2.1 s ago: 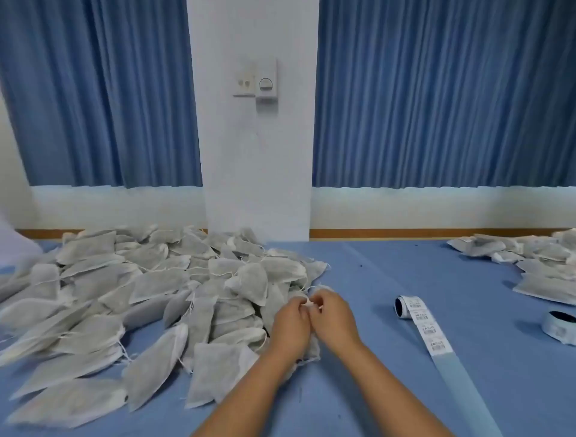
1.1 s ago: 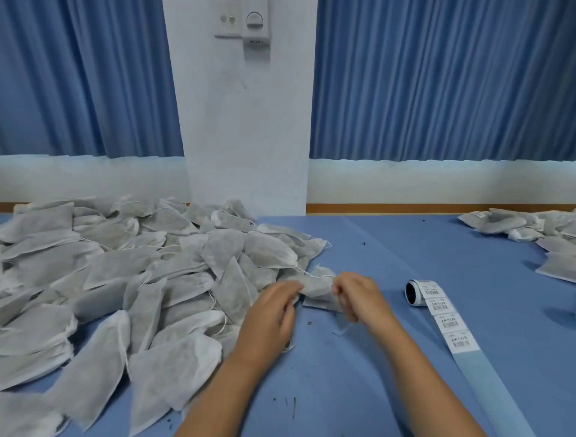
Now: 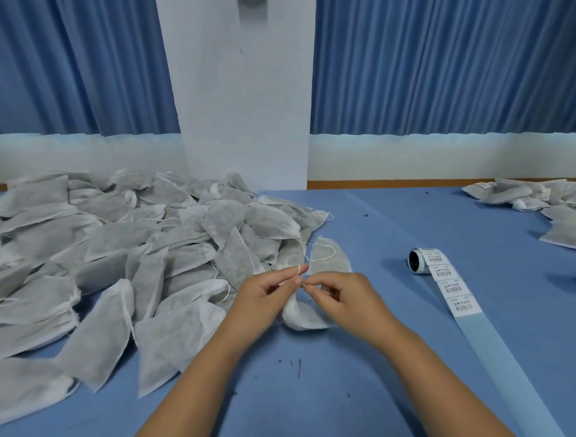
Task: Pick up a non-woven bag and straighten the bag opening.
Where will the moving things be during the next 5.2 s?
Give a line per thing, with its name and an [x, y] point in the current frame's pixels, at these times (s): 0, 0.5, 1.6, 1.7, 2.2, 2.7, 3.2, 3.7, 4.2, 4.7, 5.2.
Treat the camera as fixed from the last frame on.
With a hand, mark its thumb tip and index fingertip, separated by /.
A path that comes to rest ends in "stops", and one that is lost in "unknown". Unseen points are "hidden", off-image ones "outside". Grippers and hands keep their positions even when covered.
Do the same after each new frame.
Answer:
white non-woven drawstring bag: [308, 314] [313, 338] [311, 329] [311, 329] [310, 330] [310, 331] [307, 329] [309, 328] [320, 333] [316, 342] [315, 344]
left hand: [300, 277]/[310, 264] [326, 302]/[324, 313] [310, 291]/[309, 298] [309, 288]/[308, 296] [308, 302]/[306, 310] [310, 295]/[309, 294] [301, 291]/[303, 299] [302, 289]/[305, 301] [304, 298]/[324, 307] [301, 280]/[308, 282] [302, 273]/[307, 275]
right hand: [306, 287]/[298, 291] [312, 287]/[307, 278] [311, 290]/[317, 292] [313, 286]/[318, 285] [308, 304]/[302, 301] [313, 292]/[307, 302] [312, 296]/[311, 292] [305, 303]/[306, 299] [311, 286]/[309, 288] [327, 269]/[326, 272] [325, 274]/[323, 274]

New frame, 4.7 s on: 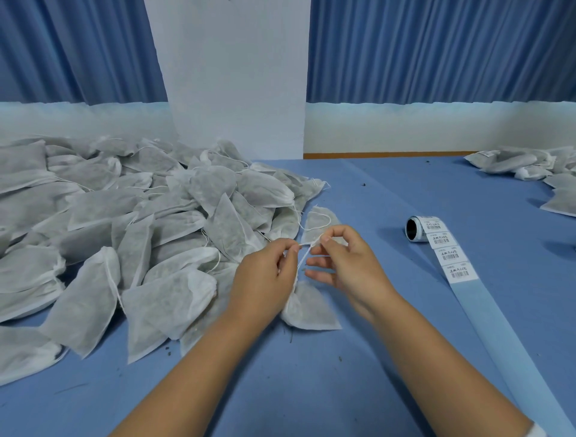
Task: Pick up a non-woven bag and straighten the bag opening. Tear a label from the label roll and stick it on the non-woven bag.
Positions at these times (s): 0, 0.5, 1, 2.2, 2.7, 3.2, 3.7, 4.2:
white non-woven drawstring bag: [309, 308] [308, 310] [330, 281] [336, 271] [346, 275] [314, 253] [316, 269] [303, 270]
label roll with trailing blue backing strip: [421, 229] [421, 229] [421, 229] [421, 229] [419, 229] [343, 245] [334, 246] [324, 248]
white barcode label: [460, 272] [460, 272] [460, 272] [460, 272] [460, 272] [460, 272] [460, 272] [327, 308]
left hand: [294, 246]/[302, 249] [295, 240]/[300, 242] [317, 270]/[320, 281] [330, 255]/[328, 267] [341, 258]/[336, 268] [298, 235]/[306, 240] [305, 245]/[312, 255] [292, 250]/[303, 257]
right hand: [322, 236]/[320, 239] [319, 240]/[317, 241] [365, 213]/[364, 214] [406, 239]/[394, 228] [429, 236]/[430, 224] [330, 251]/[331, 247] [349, 312]/[348, 298] [329, 315]/[328, 307]

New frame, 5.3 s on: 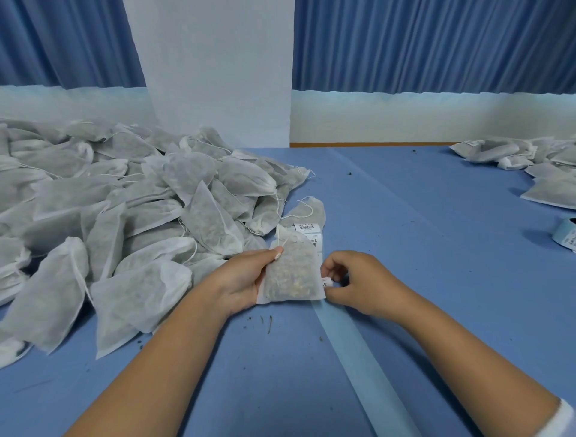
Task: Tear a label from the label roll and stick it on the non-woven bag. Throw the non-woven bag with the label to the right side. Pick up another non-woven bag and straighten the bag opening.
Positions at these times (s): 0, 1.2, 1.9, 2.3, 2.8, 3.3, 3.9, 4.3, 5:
white non-woven drawstring bag: [292, 269] [307, 279] [306, 285] [304, 271] [301, 266] [345, 178] [447, 211] stops
white non-woven drawstring bag: [256, 244] [256, 244] [256, 244] hidden hidden hidden [255, 244] [286, 249] [277, 241]
white barcode label: [327, 282] [341, 200] [310, 258] [305, 252] [297, 244] [353, 164] [441, 207] stops
left hand: [284, 251]/[297, 257] [312, 262]/[315, 260] [320, 273]/[320, 257] [297, 239]/[306, 247] [282, 233]/[289, 249] [240, 227]/[262, 239] [262, 248]/[251, 250] [282, 235]/[294, 247] [286, 234]/[289, 223]
right hand: [324, 290]/[321, 282] [336, 221]/[339, 209] [315, 256]/[316, 258] [311, 248]/[316, 241] [303, 256]/[307, 233] [335, 227]/[337, 202] [316, 255]/[302, 247] [291, 259]/[301, 254] [313, 251]/[317, 256]

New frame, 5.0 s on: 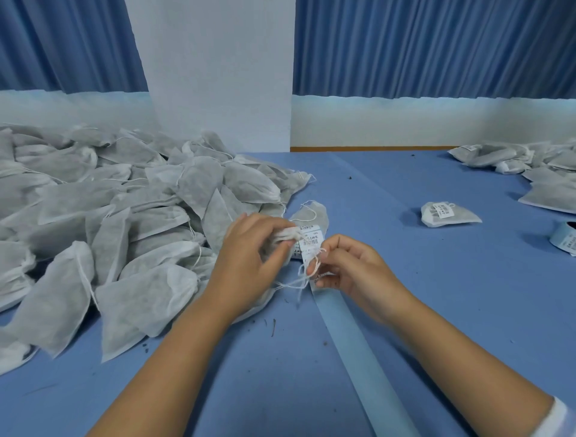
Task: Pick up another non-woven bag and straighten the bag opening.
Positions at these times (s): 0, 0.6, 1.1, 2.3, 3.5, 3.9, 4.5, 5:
white non-woven drawstring bag: [281, 245] [289, 253] [294, 275] [281, 281] [283, 306] stops
left hand: [289, 238]/[293, 227] [295, 246]/[301, 232] [316, 262]/[320, 277] [306, 244]/[316, 238] [309, 255]/[318, 266] [306, 254]/[311, 262] [308, 254]/[306, 262] [301, 263]/[305, 269]
right hand: [316, 254]/[320, 260] [301, 258]/[303, 239] [323, 242]/[318, 240] [311, 253]/[307, 252] [315, 257]/[316, 247] [307, 263]/[305, 258] [315, 258]/[317, 257] [309, 269]/[308, 273]

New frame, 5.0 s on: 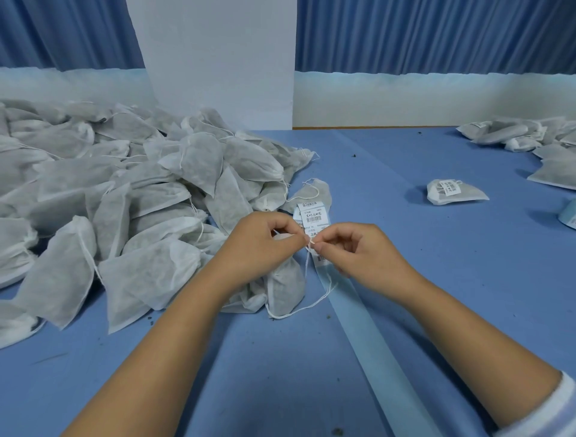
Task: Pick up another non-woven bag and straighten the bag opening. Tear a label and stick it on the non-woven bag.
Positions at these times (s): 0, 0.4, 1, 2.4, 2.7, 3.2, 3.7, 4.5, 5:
white non-woven drawstring bag: [285, 283] [286, 282] [286, 282] [282, 294] [280, 291] [302, 269] [293, 251] [292, 235] [283, 245]
white barcode label: [324, 255] [324, 255] [324, 255] [324, 255] [324, 255] [324, 255] [324, 255] [324, 255] [322, 269]
left hand: [304, 238]/[309, 244] [308, 233]/[317, 242] [307, 231]/[319, 240] [308, 215]/[310, 216] [309, 213]/[315, 222] [303, 240]/[301, 244] [281, 212]/[279, 222] [294, 220]/[292, 222] [288, 231]/[290, 231]
right hand: [312, 244]/[311, 248] [319, 242]/[319, 236] [317, 244]/[312, 240] [332, 220]/[334, 221] [339, 213]/[338, 217] [368, 197]/[366, 200] [337, 214]/[337, 218] [326, 230]/[320, 228] [323, 271]/[318, 258]

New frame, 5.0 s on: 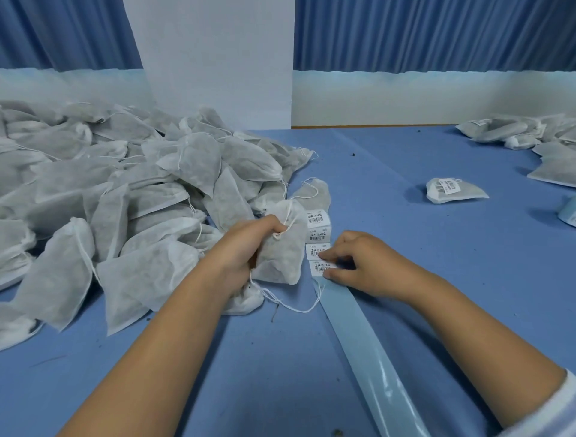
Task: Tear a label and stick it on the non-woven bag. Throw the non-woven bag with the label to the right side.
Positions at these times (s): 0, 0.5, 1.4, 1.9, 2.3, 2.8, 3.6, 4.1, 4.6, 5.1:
white non-woven drawstring bag: [282, 245] [289, 255] [290, 257] [290, 257] [313, 270] [304, 258] [309, 257] [310, 254] [306, 238] [344, 161]
white barcode label: [321, 268] [320, 272] [324, 266] [333, 237] [335, 194] [333, 214] [317, 239] [318, 230] [309, 217] [349, 146]
left hand: [287, 230]/[289, 230] [294, 240]/[303, 242] [296, 243]/[305, 244] [296, 243]/[303, 244] [327, 256]/[329, 245] [315, 250]/[311, 243] [313, 223]/[314, 240] [311, 216]/[318, 221] [297, 204]/[306, 221] [268, 226]/[269, 232]
right hand: [322, 271]/[318, 258] [320, 272]/[315, 261] [325, 267]/[313, 259] [334, 234]/[337, 235] [327, 224]/[335, 190] [336, 209]/[338, 212] [318, 230]/[323, 210] [322, 226]/[321, 233] [318, 226]/[317, 224] [350, 206]/[354, 183]

